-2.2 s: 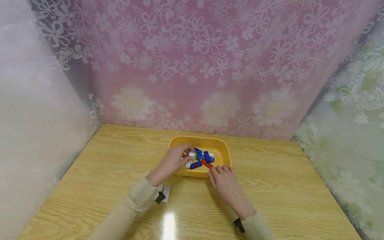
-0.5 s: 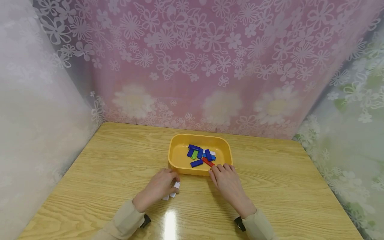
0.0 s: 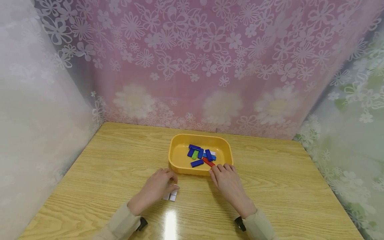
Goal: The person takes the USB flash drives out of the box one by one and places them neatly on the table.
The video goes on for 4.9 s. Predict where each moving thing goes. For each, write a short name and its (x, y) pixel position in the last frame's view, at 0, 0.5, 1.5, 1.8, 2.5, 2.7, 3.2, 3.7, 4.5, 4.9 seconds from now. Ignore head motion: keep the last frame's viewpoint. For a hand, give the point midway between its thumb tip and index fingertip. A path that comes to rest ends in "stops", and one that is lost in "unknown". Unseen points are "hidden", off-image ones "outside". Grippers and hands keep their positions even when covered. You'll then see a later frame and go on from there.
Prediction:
dark blue USB flash drive: (197, 163) (197, 163) (197, 163) (200, 163) (200, 156) (200, 154) (200, 153) (193, 163) (186, 190) (184, 191)
left hand: (181, 185) (182, 168) (204, 157) (203, 162) (204, 156) (206, 152) (208, 149) (202, 160) (194, 187) (191, 187)

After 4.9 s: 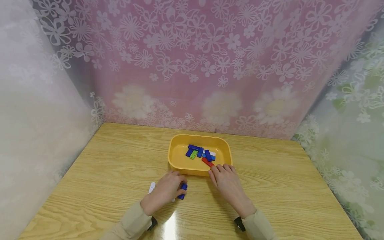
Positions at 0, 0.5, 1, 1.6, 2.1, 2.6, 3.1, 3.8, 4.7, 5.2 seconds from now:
red USB flash drive: hidden hidden hidden hidden hidden hidden hidden (191, 160) (194, 167) (191, 187)
left hand: (191, 187) (189, 192) (191, 181) (201, 160) (204, 166) (203, 166) (198, 165) (194, 162) (203, 164) (200, 183)

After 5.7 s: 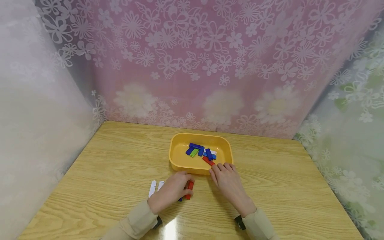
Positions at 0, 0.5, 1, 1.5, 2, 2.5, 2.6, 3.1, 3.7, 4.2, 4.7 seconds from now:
left hand: (197, 189) (196, 193) (194, 178) (189, 162) (188, 166) stops
right hand: (215, 170) (216, 170) (216, 171) (215, 171) (215, 171) (215, 171) (215, 171) (214, 168) (204, 147) (197, 147) (198, 150)

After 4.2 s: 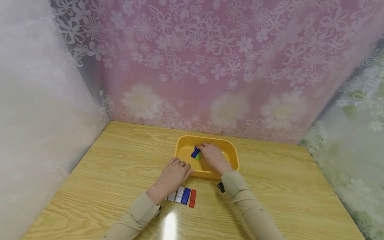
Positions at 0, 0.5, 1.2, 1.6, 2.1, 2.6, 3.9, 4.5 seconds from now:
dark blue USB flash drive: (197, 148) (200, 152) (202, 151) (205, 151) (206, 169) (202, 194) (200, 197) (200, 197)
right hand: (202, 150) (204, 152) (204, 152) (206, 149) (208, 166) (205, 191) (204, 190) (208, 169)

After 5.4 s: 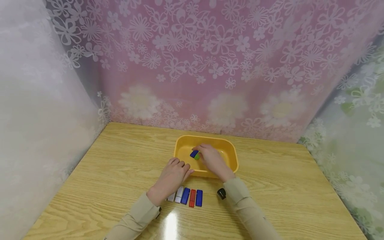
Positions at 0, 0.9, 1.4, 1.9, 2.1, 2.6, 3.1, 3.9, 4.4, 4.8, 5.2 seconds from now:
dark blue USB flash drive: (194, 153) (199, 156) (203, 156) (205, 156) (205, 155) (209, 148) (212, 161) (210, 193) (209, 197) stops
right hand: (200, 152) (203, 157) (207, 158) (207, 159) (207, 157) (210, 147) (214, 157) (211, 191) (211, 195) (209, 197) (211, 187)

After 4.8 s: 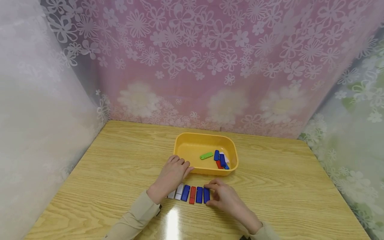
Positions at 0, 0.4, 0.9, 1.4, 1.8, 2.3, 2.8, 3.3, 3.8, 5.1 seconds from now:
green USB flash drive: (206, 155) (206, 155) (206, 155) (206, 155) (206, 156) (205, 158) (207, 150) (208, 146) (214, 151) (214, 195)
right hand: (209, 194) (211, 184) (217, 161) (212, 153) (209, 157) (208, 160) (207, 150) (209, 145) (216, 146) (217, 191)

